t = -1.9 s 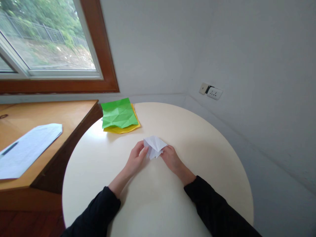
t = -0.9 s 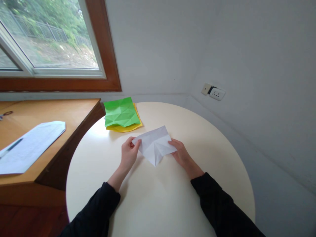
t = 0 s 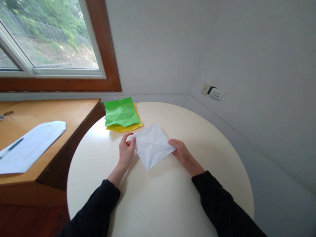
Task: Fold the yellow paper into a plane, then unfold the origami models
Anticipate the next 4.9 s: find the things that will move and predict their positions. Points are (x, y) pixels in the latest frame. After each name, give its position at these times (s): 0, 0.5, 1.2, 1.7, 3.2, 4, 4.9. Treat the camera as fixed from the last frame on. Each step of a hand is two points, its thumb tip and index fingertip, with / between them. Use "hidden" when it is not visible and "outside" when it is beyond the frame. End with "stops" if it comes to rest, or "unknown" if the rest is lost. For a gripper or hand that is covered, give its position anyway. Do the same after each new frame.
left hand: (136, 137)/(134, 135) (136, 137)/(135, 135) (149, 144)/(145, 136) (148, 146)/(146, 142) (149, 148)/(148, 145) (146, 145)/(146, 145) (147, 150)/(149, 144)
right hand: (168, 141)/(169, 145) (167, 142)/(168, 143) (166, 143)/(165, 139) (164, 145)/(164, 141) (161, 148)/(159, 145) (162, 145)/(162, 143) (157, 150)/(155, 143)

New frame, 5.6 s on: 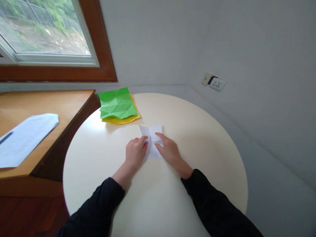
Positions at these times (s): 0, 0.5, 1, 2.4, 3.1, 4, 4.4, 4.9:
left hand: (145, 143)/(146, 138) (143, 140)/(145, 139) (144, 145)/(146, 140) (145, 150)/(152, 140) (143, 146)/(147, 133) (143, 151)/(149, 146) (148, 155)/(149, 154) (157, 160)/(154, 149)
right hand: (157, 143)/(154, 134) (160, 140)/(154, 135) (158, 144)/(155, 131) (158, 143)/(153, 131) (159, 140)/(159, 135) (158, 142)/(157, 139) (162, 147)/(160, 144) (162, 154)/(158, 146)

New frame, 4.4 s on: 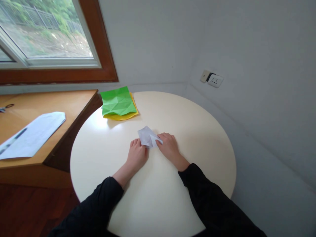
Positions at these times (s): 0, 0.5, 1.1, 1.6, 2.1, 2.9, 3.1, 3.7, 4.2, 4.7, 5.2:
left hand: (145, 147)/(146, 146) (153, 152)/(150, 143) (152, 151)/(150, 145) (149, 155)/(151, 151) (149, 154)/(150, 142) (154, 151)/(156, 141) (155, 150)/(156, 139) (155, 152)/(156, 140) (153, 151)/(152, 139) (153, 151)/(154, 141) (148, 151)/(147, 143)
right hand: (158, 140)/(156, 138) (157, 146)/(155, 140) (154, 148)/(155, 140) (153, 147)/(153, 134) (150, 150)/(148, 138) (151, 147)/(154, 138) (151, 146)/(153, 138) (151, 147)/(152, 138) (149, 149)/(151, 139) stops

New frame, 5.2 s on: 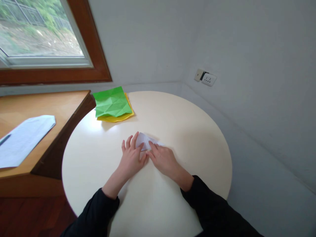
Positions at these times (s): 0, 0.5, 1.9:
left hand: (146, 153)/(144, 145) (145, 153)/(147, 151) (143, 151)/(147, 152)
right hand: (147, 151)/(149, 142) (148, 150)/(149, 142) (161, 144)/(153, 139)

